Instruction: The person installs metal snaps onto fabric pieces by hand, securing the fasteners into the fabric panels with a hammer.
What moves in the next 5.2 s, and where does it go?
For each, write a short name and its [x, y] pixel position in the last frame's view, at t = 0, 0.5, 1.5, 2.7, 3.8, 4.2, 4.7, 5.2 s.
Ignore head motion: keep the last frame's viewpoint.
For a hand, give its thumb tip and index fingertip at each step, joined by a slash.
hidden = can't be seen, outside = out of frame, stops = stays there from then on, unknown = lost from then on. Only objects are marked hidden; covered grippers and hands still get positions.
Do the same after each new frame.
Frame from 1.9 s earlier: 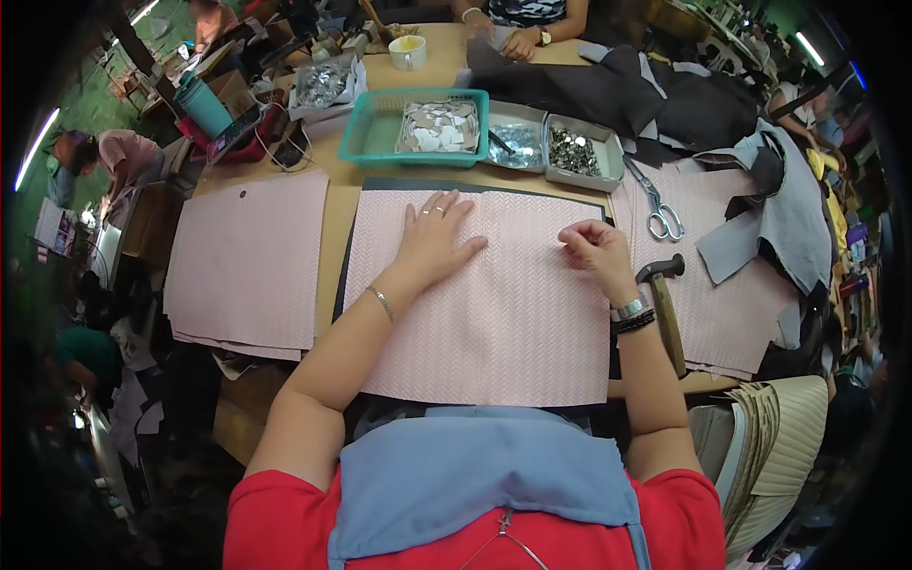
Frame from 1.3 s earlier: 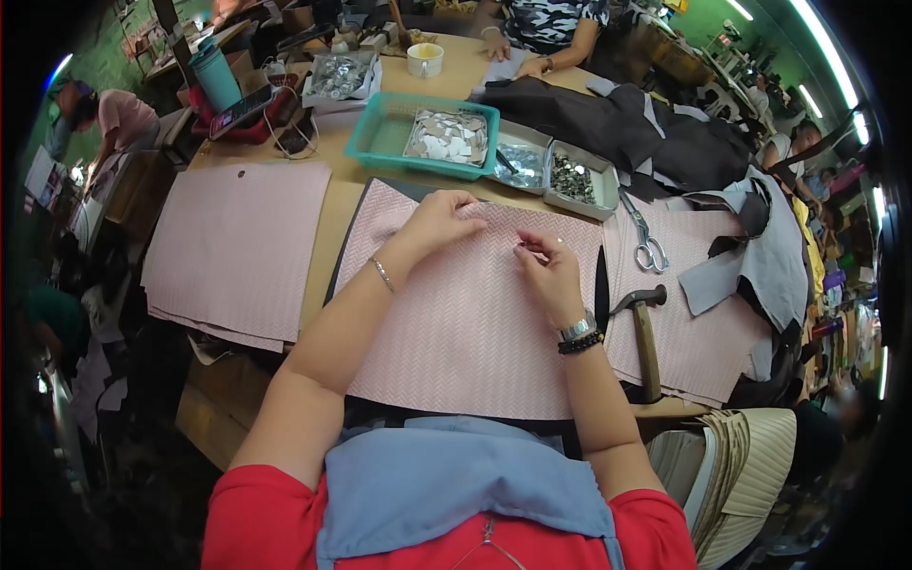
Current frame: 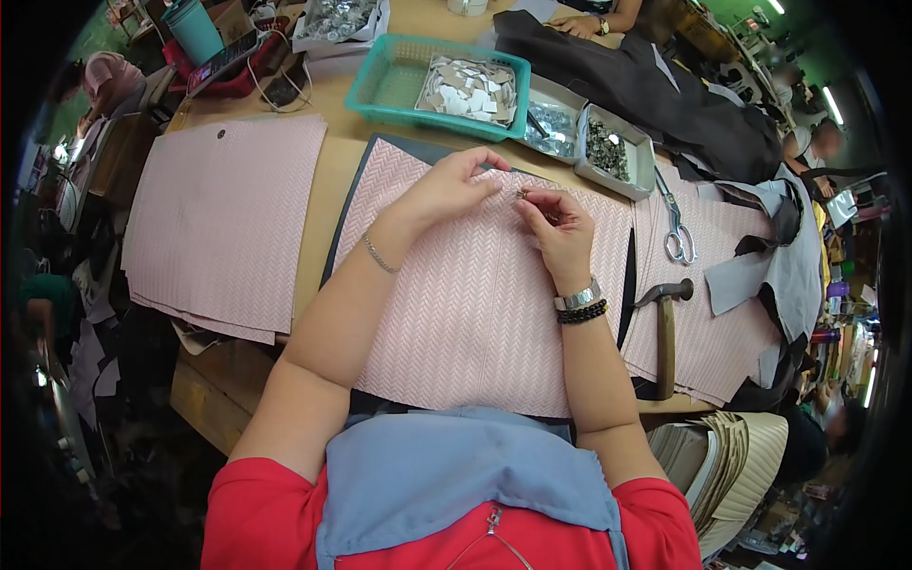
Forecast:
pink woven-pattern fabric panel: [475, 294] [475, 295] [485, 325] [476, 332] [475, 333] [473, 333] [473, 330] [463, 331]
left hand: [502, 184]/[506, 165] [501, 188]/[504, 166] [497, 331]/[501, 318] [500, 330]/[498, 306] [499, 327]/[494, 310] stops
right hand: [521, 204]/[527, 196] [513, 207]/[518, 196] [515, 341]/[512, 329] [553, 189]/[551, 183] [513, 312]/[515, 315] [510, 312]/[518, 311] [526, 158]/[531, 152] [490, 106]/[494, 101]

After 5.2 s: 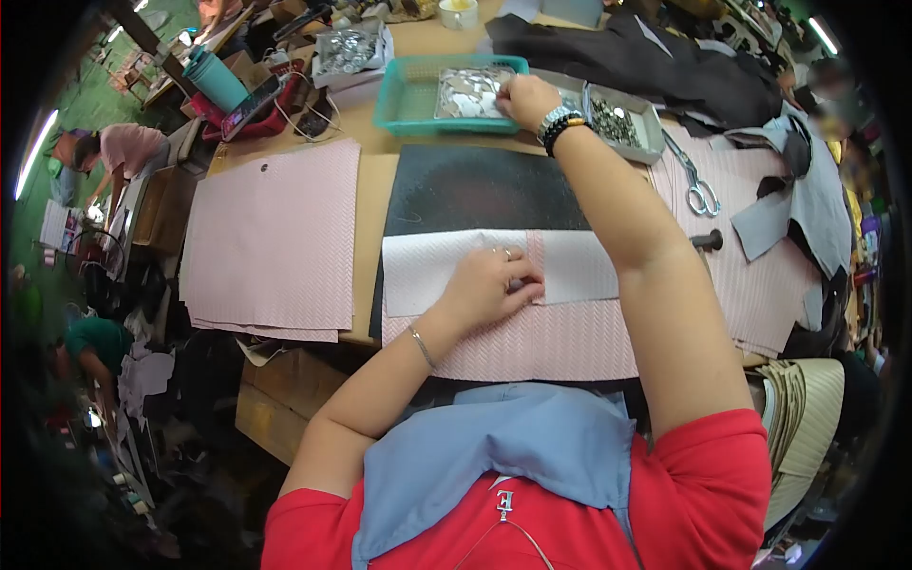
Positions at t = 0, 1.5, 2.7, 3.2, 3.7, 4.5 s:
left hand: [540, 292]/[533, 283] [527, 281]/[526, 260] [525, 286]/[522, 260] [527, 287]/[524, 264] [528, 285]/[531, 262] [539, 286]/[532, 284]
right hand: [498, 103]/[501, 99] [545, 280]/[549, 272] [546, 287]/[554, 272] [546, 288]/[555, 269] [546, 283]/[551, 266] [559, 264]/[565, 250]

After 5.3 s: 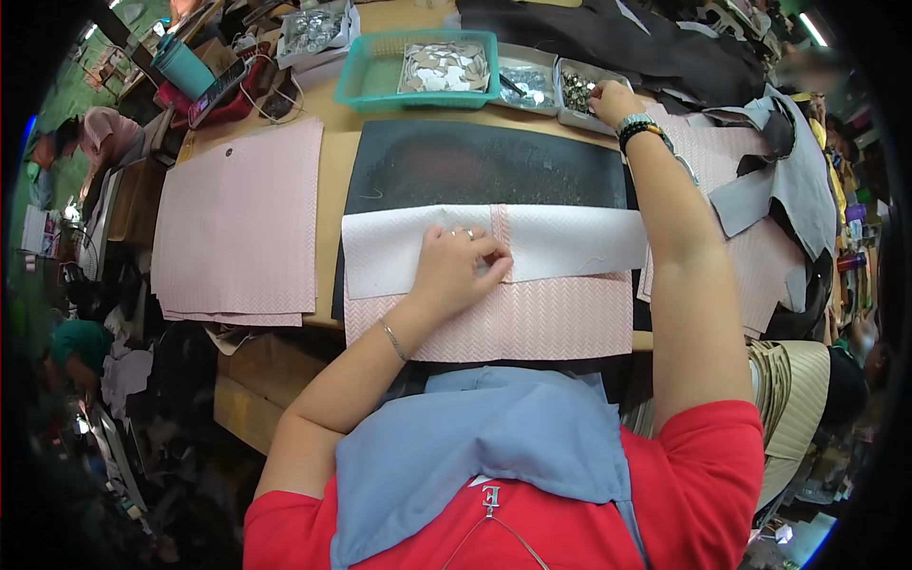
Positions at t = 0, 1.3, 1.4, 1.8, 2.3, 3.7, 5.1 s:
wooden-handled hammer: [678, 261] [678, 261] [678, 261] [686, 259] [694, 256] [552, 279] [690, 276]
small silver snap washer: hidden [528, 193] [506, 235] [501, 259] hidden [500, 263] hidden
left hand: [505, 267]/[500, 263] [485, 270]/[500, 220] [484, 267]/[498, 220] [491, 266]/[493, 252] [499, 267]/[495, 261] [507, 288]/[480, 218] [504, 165]/[498, 155]
right hand: [593, 98]/[591, 94] [531, 198]/[531, 189] [514, 239]/[515, 230] [539, 241]/[537, 234] [686, 266]/[695, 260] [566, 306]/[540, 257] [593, 227]/[596, 202]

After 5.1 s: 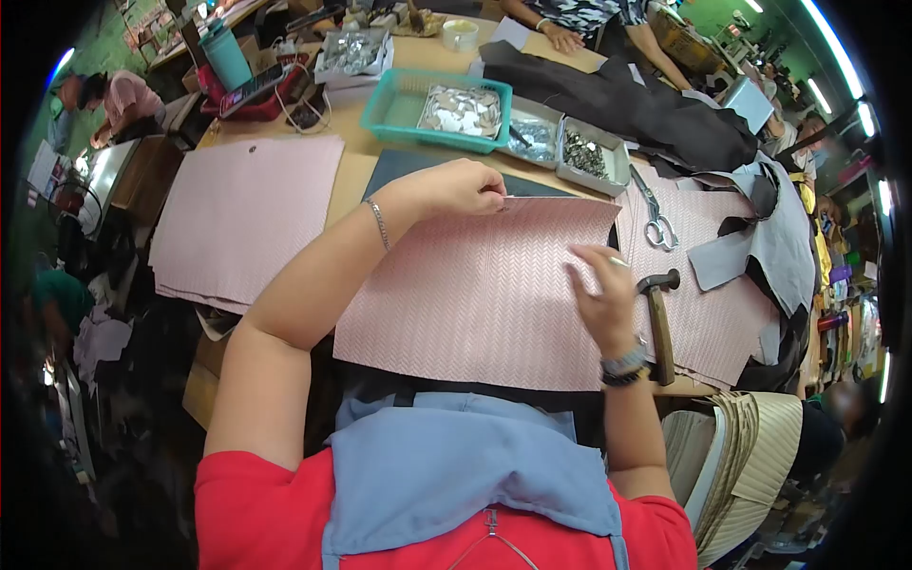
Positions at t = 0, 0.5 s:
pink woven-pattern fabric panel: [477, 295] [466, 276]
dark round metal snap: [503, 208] [500, 189]
left hand: [502, 206]/[498, 197] [449, 160]/[443, 166]
right hand: [574, 268]/[579, 246] [551, 212]/[552, 202]

